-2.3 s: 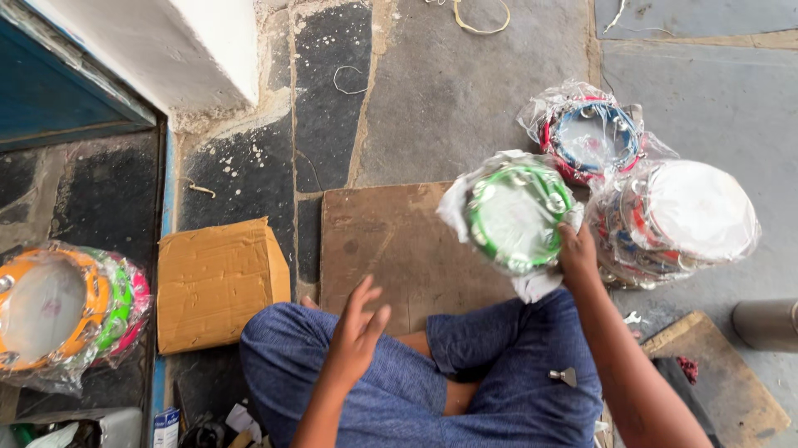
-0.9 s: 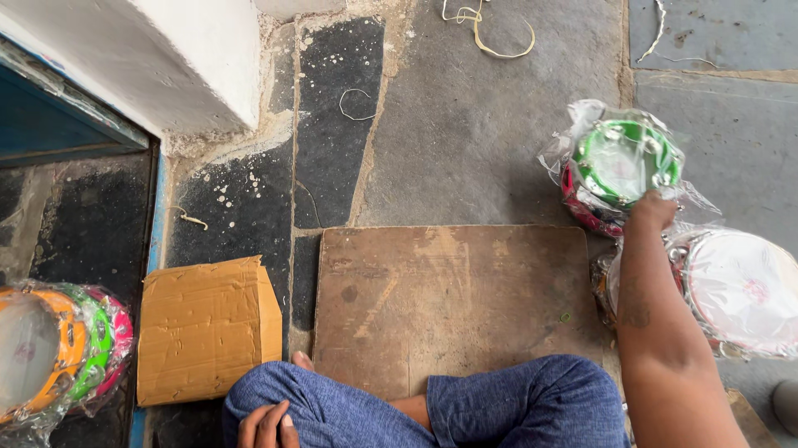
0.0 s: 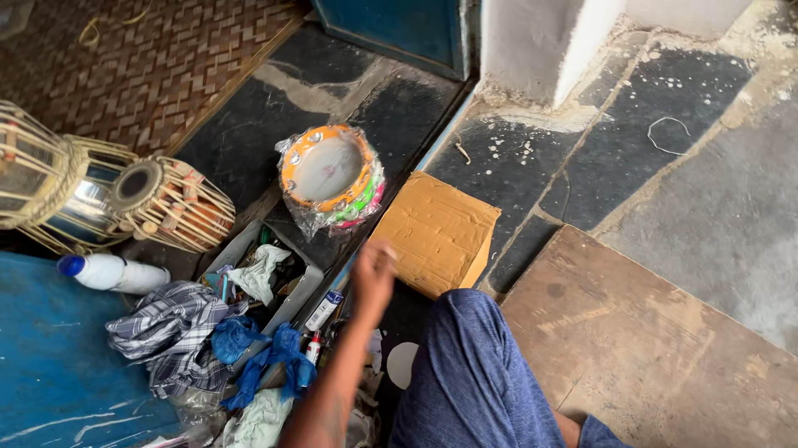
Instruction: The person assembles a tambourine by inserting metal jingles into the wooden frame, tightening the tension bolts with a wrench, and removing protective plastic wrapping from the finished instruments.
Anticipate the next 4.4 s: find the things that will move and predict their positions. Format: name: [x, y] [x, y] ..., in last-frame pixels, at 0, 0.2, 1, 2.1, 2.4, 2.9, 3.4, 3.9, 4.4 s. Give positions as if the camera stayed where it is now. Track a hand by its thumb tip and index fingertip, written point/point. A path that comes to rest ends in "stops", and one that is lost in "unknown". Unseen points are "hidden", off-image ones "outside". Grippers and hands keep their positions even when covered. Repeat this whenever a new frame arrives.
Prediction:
orange tambourine with white head: [327, 168] [327, 168] [337, 174] [484, 411] [487, 403] [485, 380] [487, 379] [501, 370] [595, 403]
clear plastic bag: [324, 168] [324, 168] [339, 169] [484, 408] [488, 399] [498, 400] [496, 391] [514, 400] [593, 408]
left hand: [390, 253]/[389, 244] [333, 213]/[319, 196] [311, 187]/[305, 149] [431, 412]/[432, 364] [437, 380]/[430, 337] [433, 349]/[428, 320] [435, 342]/[433, 310] [437, 334]/[439, 311] [516, 358]/[517, 313]

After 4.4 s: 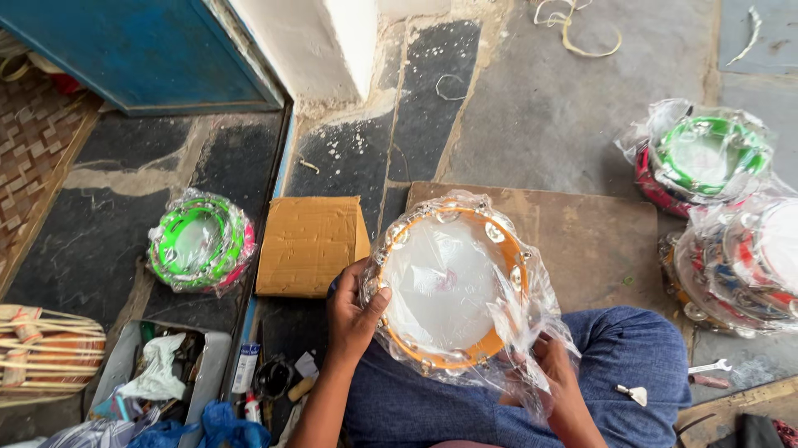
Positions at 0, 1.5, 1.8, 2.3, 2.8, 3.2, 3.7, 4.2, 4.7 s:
orange tambourine with white head: [449, 284] [444, 290] [446, 295] [460, 299] [502, 317] [489, 332] [497, 338] [508, 354] [540, 348]
clear plastic bag: [468, 299] [468, 310] [470, 313] [482, 318] [547, 325] [505, 326] [504, 324] [504, 338] [486, 328]
left hand: [386, 290]/[375, 261] [385, 294]/[375, 269] [388, 290]/[380, 267] [394, 282]/[388, 269] [384, 278]/[404, 256] [408, 278]/[419, 279] [401, 271]/[402, 279] [404, 275]/[411, 256] [348, 252]/[363, 251]
right hand: [521, 358]/[527, 331] [510, 370]/[505, 344] [483, 382]/[469, 352] [505, 389]/[485, 350] [577, 371]/[583, 338] [591, 370]/[575, 344] [608, 361]/[585, 341] [616, 363]/[594, 341] [630, 367]/[615, 327]

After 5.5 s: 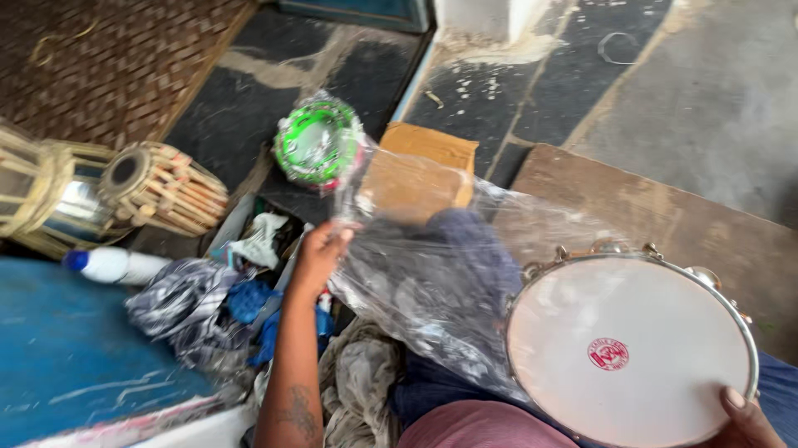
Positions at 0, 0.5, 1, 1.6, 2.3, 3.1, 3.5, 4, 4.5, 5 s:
orange tambourine with white head: [630, 348] [648, 341] [635, 328] [631, 342] [632, 345] [636, 338] [634, 341] [647, 344] [656, 334] [671, 324]
clear plastic bag: [436, 280] [326, 337] [363, 318] stops
small metal socket tuning key: [747, 434] [747, 434] [747, 434] [721, 430] [692, 426] [662, 392] [649, 394] [664, 387] [678, 355] [730, 299]
left hand: [350, 235]/[357, 228] [256, 310]/[241, 301] [613, 353]/[614, 290] [624, 375]/[641, 319] [630, 386]/[638, 327] [617, 362]/[626, 321] [606, 371]/[602, 346] [619, 360]/[614, 343] [617, 364]/[623, 314] [673, 305]/[671, 267]
right hand: [732, 386]/[715, 359] [744, 383]/[729, 354] [618, 382]/[651, 350] [685, 413]/[699, 386] [688, 437]/[696, 431] [644, 403]/[658, 388] [642, 415]/[652, 406] [658, 386]/[639, 383] [662, 365]/[663, 351] [723, 296]/[714, 299]

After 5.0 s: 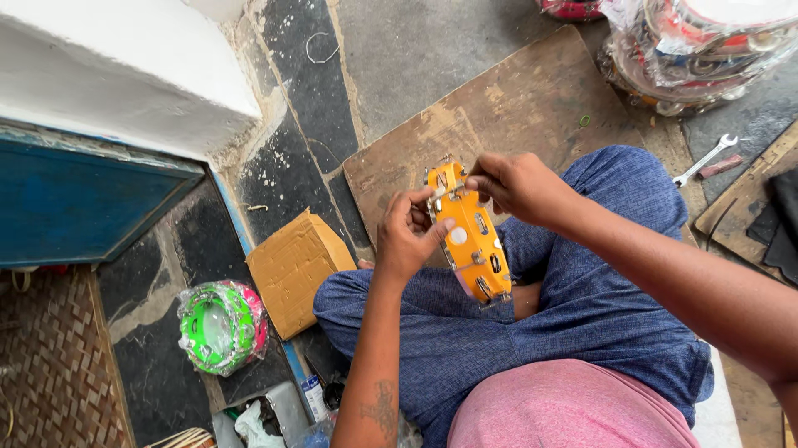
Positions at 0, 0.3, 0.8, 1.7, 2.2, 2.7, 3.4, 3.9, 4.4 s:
orange tambourine with white head: [468, 234] [474, 270] [485, 267] [480, 265] [475, 272] [474, 280] [472, 283] stops
small metal socket tuning key: [471, 187] [500, 266] [520, 285] [556, 319] [505, 291] [503, 302] [512, 314] [513, 319] [491, 319]
left hand: [453, 222]/[431, 193] [477, 297]/[451, 273] [504, 322]/[477, 297] [475, 270]/[471, 261] [480, 299]/[477, 289] [484, 312]/[481, 301] [475, 318]/[479, 310] [476, 322]/[479, 313] [475, 325]/[475, 316]
right hand: [470, 184]/[476, 185] [508, 281]/[504, 260] [524, 284]/[540, 307] [555, 305]/[568, 335] [524, 308]/[513, 285] [526, 316]/[510, 290] [526, 306]/[529, 331] [526, 321]/[529, 329] [514, 341]/[506, 307]

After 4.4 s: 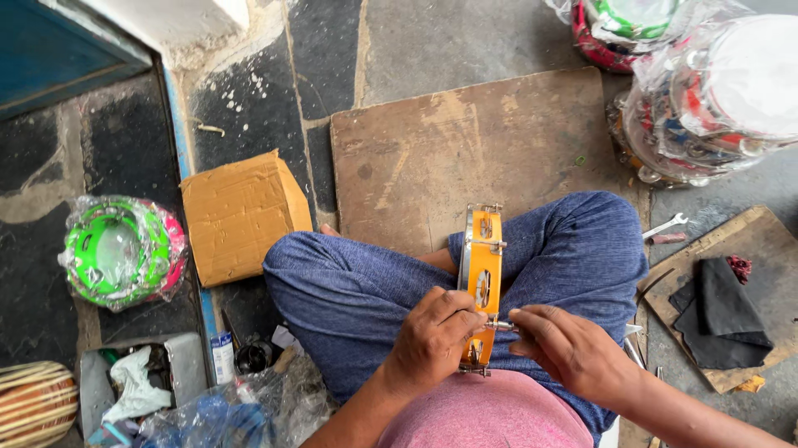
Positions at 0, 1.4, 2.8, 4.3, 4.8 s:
orange tambourine with white head: [480, 286] [482, 284] [486, 264] [483, 277] [474, 293]
small metal socket tuning key: [509, 326] [529, 332] [536, 298] [539, 308] [567, 307]
left hand: [478, 327]/[482, 318] [465, 250]/[458, 242] [490, 300]/[489, 301] [498, 301]/[490, 283] [485, 259]/[479, 252]
right hand: [514, 351]/[517, 316] [541, 327]/[537, 329] [545, 298]/[545, 288] [541, 295]/[547, 308] [551, 309]/[554, 309]

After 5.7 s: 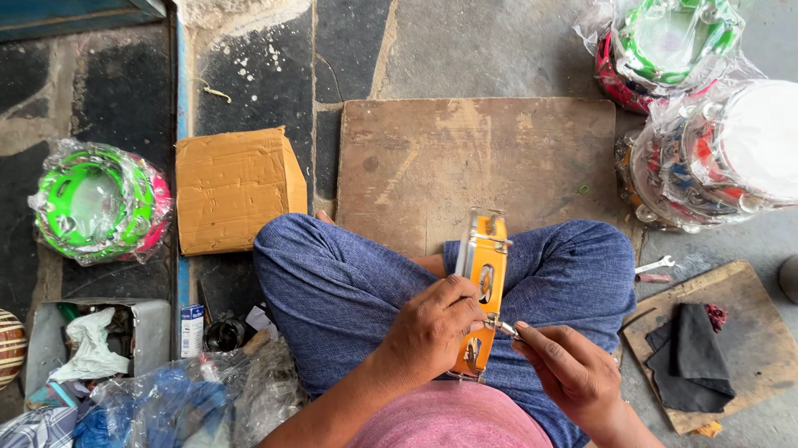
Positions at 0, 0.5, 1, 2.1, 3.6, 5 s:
small metal socket tuning key: [514, 332] [512, 336] [514, 342] [511, 333] [589, 339] [529, 316]
left hand: [477, 321]/[479, 315] [479, 329]/[479, 322] [478, 333]/[479, 325] [472, 327]/[477, 319] [487, 292]/[485, 285] [485, 304]/[486, 290]
right hand: [517, 344]/[521, 323] [516, 347]/[518, 326] [527, 333]/[521, 332] [515, 348]/[522, 323] [594, 327]/[574, 343] [532, 324]/[529, 308]

